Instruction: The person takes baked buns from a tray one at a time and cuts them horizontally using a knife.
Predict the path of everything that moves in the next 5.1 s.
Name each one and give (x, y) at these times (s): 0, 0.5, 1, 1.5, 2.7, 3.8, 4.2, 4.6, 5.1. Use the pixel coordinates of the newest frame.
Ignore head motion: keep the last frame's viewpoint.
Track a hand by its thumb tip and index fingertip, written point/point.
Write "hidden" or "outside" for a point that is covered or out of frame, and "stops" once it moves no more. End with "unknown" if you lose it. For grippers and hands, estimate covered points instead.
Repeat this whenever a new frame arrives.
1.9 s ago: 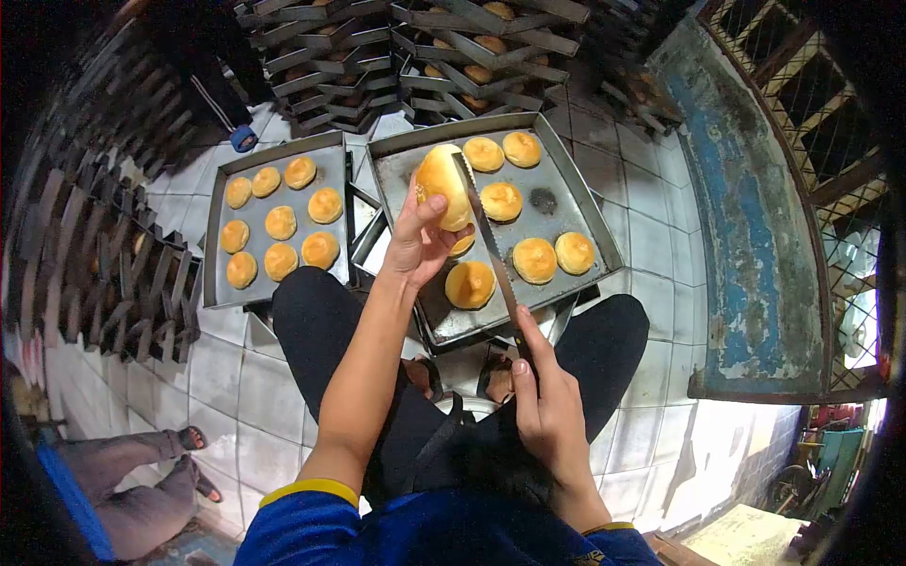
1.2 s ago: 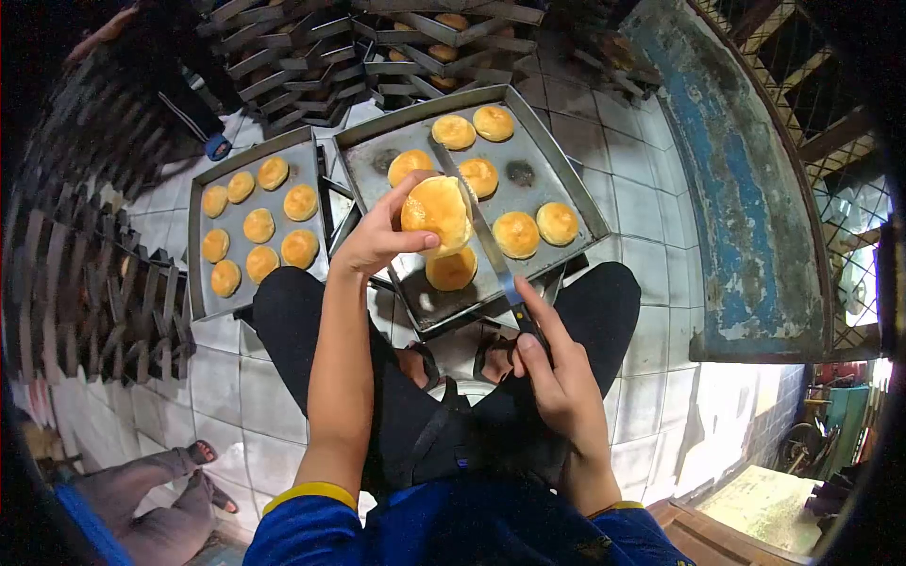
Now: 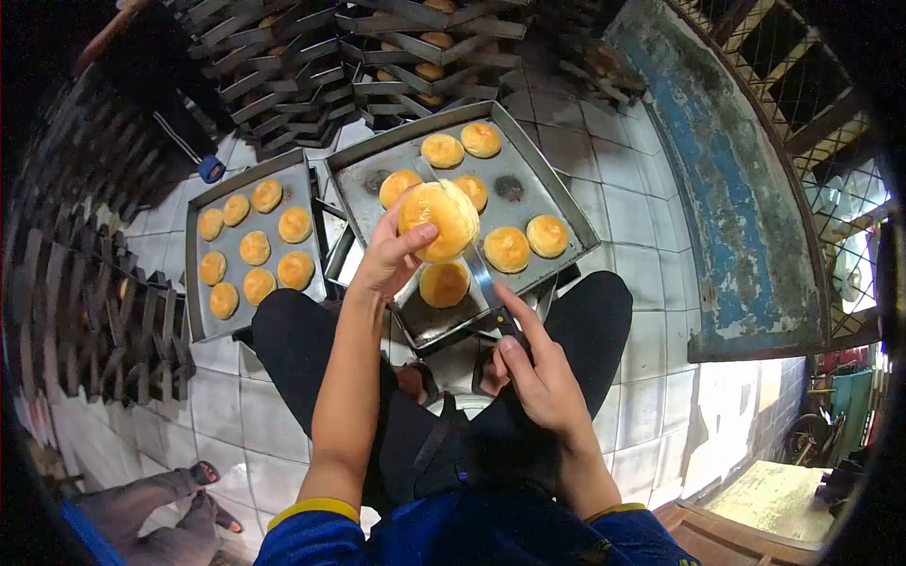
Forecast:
long serrated knife: (474, 263) (476, 259) (473, 262) (468, 272) (457, 278) (664, 278) (659, 271) (612, 241) (486, 235)
golden bun: (437, 221) (447, 203) (455, 214) (447, 224) (435, 208) (515, 189) stops
golden bun: (481, 139) (481, 139) (481, 139) (481, 139) (481, 139) (481, 139) (491, 138) (514, 137) (419, 179)
left hand: (430, 226)/(434, 189) (429, 209)/(441, 183) (462, 232)/(445, 186) (457, 234)/(458, 200) (442, 202)/(438, 188) (479, 120)/(461, 121) (497, 151)/(479, 122) (505, 136)/(495, 113) (378, 183)/(399, 163)
right hand: (505, 340)/(501, 287) (507, 338)/(502, 291) (497, 334)/(494, 283) (503, 340)/(493, 293) (504, 356)/(492, 312) (649, 333)/(629, 319) (643, 328)/(626, 315) (614, 310)/(608, 296) (514, 329)/(517, 284)

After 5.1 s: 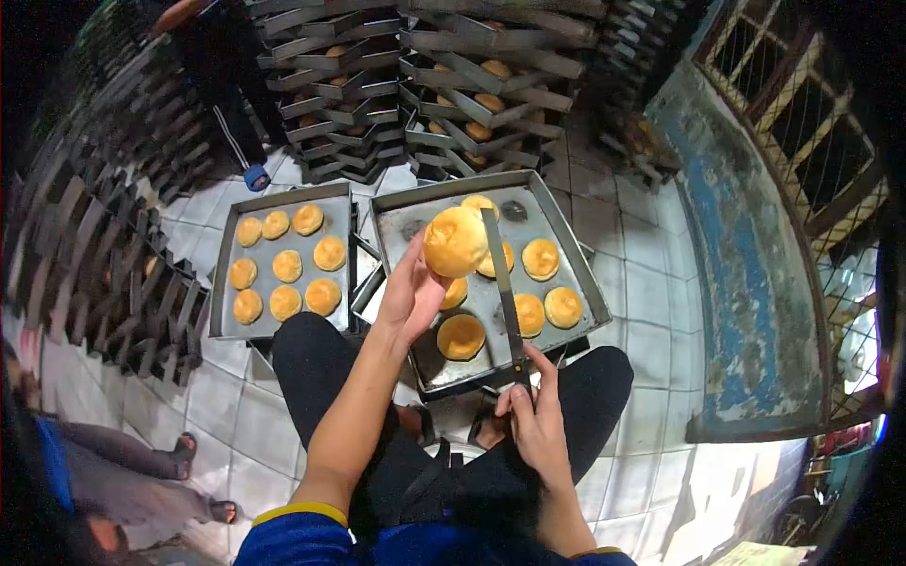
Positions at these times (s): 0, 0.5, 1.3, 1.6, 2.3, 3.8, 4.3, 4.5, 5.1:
long serrated knife: (507, 301) (495, 298) (474, 304) (485, 304) (491, 304) (482, 298) (487, 324) (462, 318) (456, 320)
golden bun: (456, 241) (442, 236) (433, 244) (445, 261) (456, 271) (482, 281) (483, 277) (459, 263) (452, 262)
left hand: (420, 239)/(441, 223) (421, 249)/(423, 215) (423, 255)/(421, 218) (438, 274)/(443, 223) (457, 300)/(465, 244) (470, 299)/(488, 266) (478, 280)/(487, 265) (456, 259)/(467, 245) (452, 257)/(455, 243)
right hand: (517, 387)/(526, 349) (503, 388)/(516, 346) (488, 401)/(498, 358) (497, 398)/(509, 353) (509, 395)/(516, 351) (498, 380)/(502, 336) (496, 371)/(499, 329) (482, 388)/(484, 348) (487, 398)/(485, 362)

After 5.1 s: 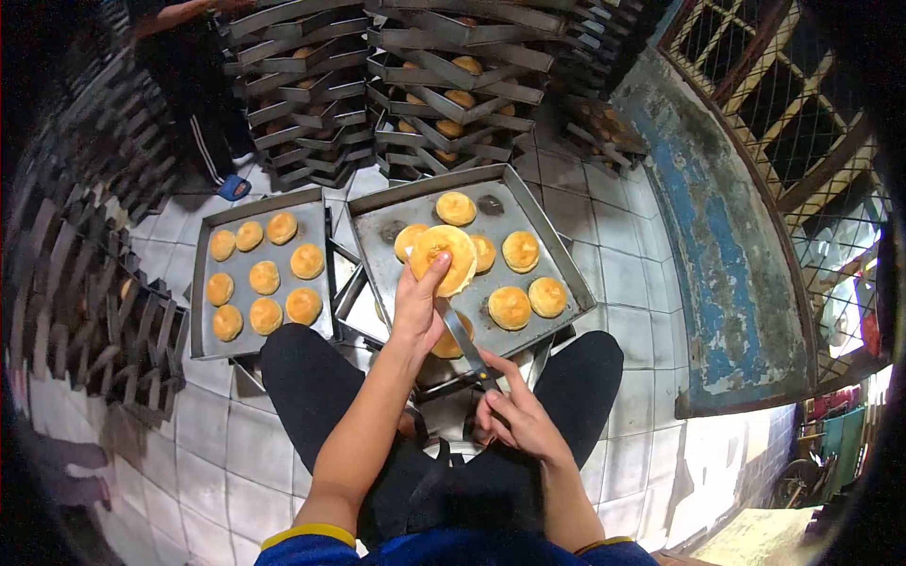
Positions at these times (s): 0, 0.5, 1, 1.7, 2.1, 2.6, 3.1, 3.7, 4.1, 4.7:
long serrated knife: (450, 318) (588, 325) (600, 327) (605, 329) (609, 322) (601, 322) (594, 321) (559, 298) (551, 299) (493, 315)
golden bun: (521, 250) (521, 250) (521, 250) (520, 248) (401, 170) (249, 202) (286, 234) stops
golden bun: (442, 260) (492, 227) (528, 202) (510, 205) (366, 118) (223, 176) (266, 202) stops
metal baking tray with buns: (469, 275) (469, 275) (474, 271) (468, 267) (339, 227) (221, 252) (259, 275) stops
glossy golden bun: hidden hidden hidden hidden (449, 328) (449, 328) (449, 328) (452, 326) (467, 317) (434, 258)
left hand: (441, 255)/(441, 241) (494, 220)/(487, 214) (428, 320)/(391, 291) (399, 345)/(397, 334) (266, 377)/(263, 364) (201, 350)/(199, 355) (223, 357)/(222, 358) (464, 341)/(428, 318) (474, 336)/(456, 304) (421, 280)/(412, 247)
right hand: (490, 393)/(482, 358) (588, 392)/(595, 363) (601, 390)/(603, 361) (601, 400)/(609, 367) (606, 396)/(614, 362) (600, 393)/(606, 359) (593, 390)/(603, 358) (564, 367)/(570, 336) (557, 367)/(563, 334) (519, 395)/(520, 360)

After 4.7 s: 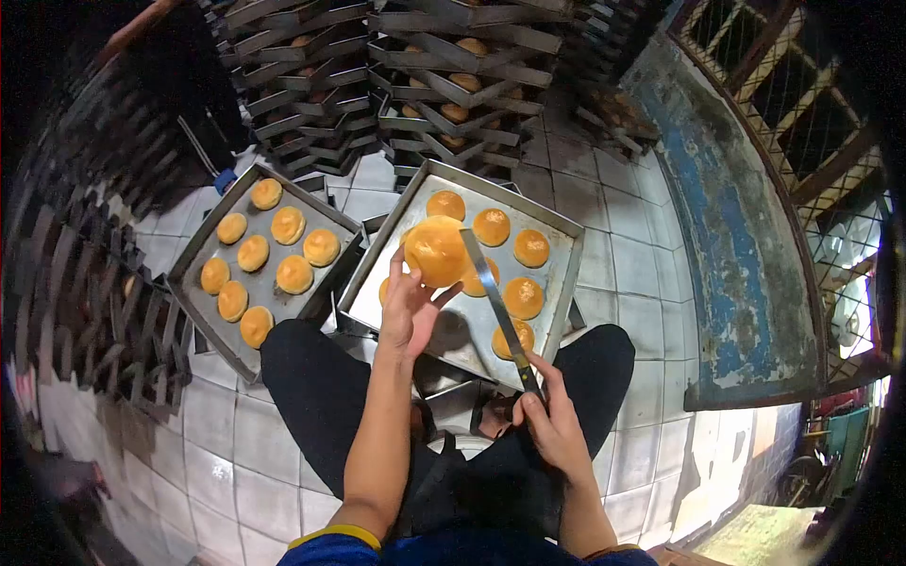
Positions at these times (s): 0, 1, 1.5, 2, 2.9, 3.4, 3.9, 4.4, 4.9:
long serrated knife: (500, 311) (468, 337) (484, 341) (508, 305) (496, 323) (486, 347) (484, 346) (479, 340) (482, 363)
glossy golden bun: (437, 250) (418, 295) (452, 334) (474, 280) (470, 304) (468, 318) (473, 310) (474, 296) (434, 280)
left hand: (423, 274)/(414, 238) (389, 279)/(413, 257) (442, 307)/(471, 302) (458, 284)/(461, 247) (460, 298)/(471, 273) (461, 316)/(472, 288) (469, 303)/(478, 284) (467, 289)/(475, 275) (428, 269)/(429, 262)
right hand: (527, 396)/(529, 359) (507, 422)/(504, 380) (513, 411)/(508, 370) (518, 391)/(523, 346) (514, 393)/(512, 351) (518, 405)/(506, 365) (515, 404)/(503, 365) (510, 400)/(500, 361) (525, 421)/(514, 386)

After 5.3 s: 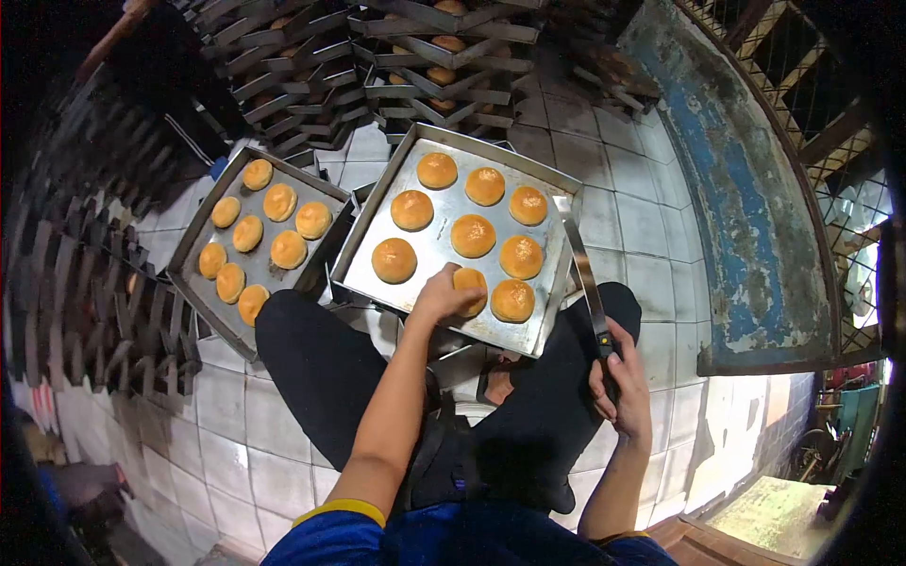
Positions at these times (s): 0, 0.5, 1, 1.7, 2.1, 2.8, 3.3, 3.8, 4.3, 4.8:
long serrated knife: (587, 283) (545, 272) (522, 280) (464, 290) (454, 284) (456, 287) (452, 273) (464, 269) (463, 287) (492, 243)
glossy golden bun: (394, 260) (395, 258) (436, 225) (389, 209) (383, 219) (388, 220) (400, 223) (422, 241) (426, 258) (481, 230)
left hand: (482, 294)/(457, 271) (402, 273)/(366, 252) (442, 248)/(424, 202) (360, 202)/(384, 183) (352, 203)/(379, 187) (356, 201)/(384, 187) (370, 202)/(396, 191) (405, 211)/(425, 200) (421, 237)/(441, 220) (465, 258)/(475, 197)
right hand: (611, 353)/(602, 324) (576, 346)/(554, 333) (548, 353)/(549, 322) (510, 378)/(503, 339) (504, 377)/(496, 334) (503, 381)/(495, 337) (489, 371)/(486, 327) (499, 360)/(494, 316) (502, 364)/(493, 321) (515, 327)/(514, 283)

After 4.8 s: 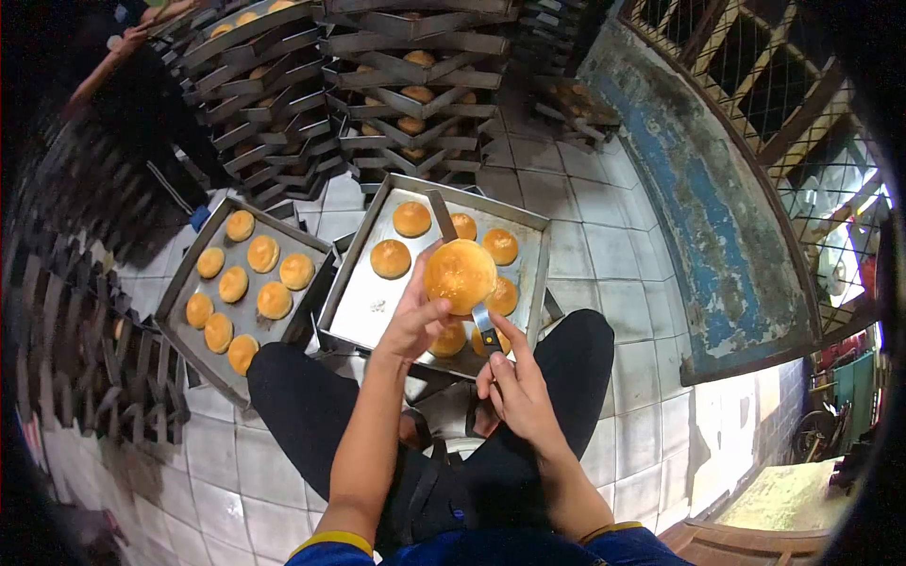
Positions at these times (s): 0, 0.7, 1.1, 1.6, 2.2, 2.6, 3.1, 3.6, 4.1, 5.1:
long serrated knife: (470, 286) (449, 317) (449, 317) (447, 312) (572, 294) (586, 294) (592, 296) (576, 301) (470, 308) (441, 324)
glossy golden bun: (460, 276) (440, 288) (438, 274) (438, 272) (398, 296) (401, 298) (401, 298) (401, 298) hidden hidden
glossy golden bun: (491, 341) (491, 341) (491, 341) (491, 341) (491, 341) (491, 341) (500, 338) (504, 322) (415, 261) (395, 284)
left hand: (447, 302)/(451, 246) (443, 308)/(444, 273) (443, 277)/(440, 257) (445, 271)/(440, 255) (410, 295)/(387, 283) (498, 354)/(485, 313) (499, 357)/(495, 318) (513, 342)/(507, 301) (398, 271)/(401, 247) (354, 265)/(386, 249)
right hand: (496, 359)/(492, 320) (491, 377)/(479, 341) (478, 373)/(468, 339) (481, 360)/(470, 329) (592, 362)/(582, 338) (603, 361)/(594, 336) (606, 363)/(597, 335) (591, 366)/(588, 338) (510, 383)/(503, 350) (487, 403)/(479, 365)

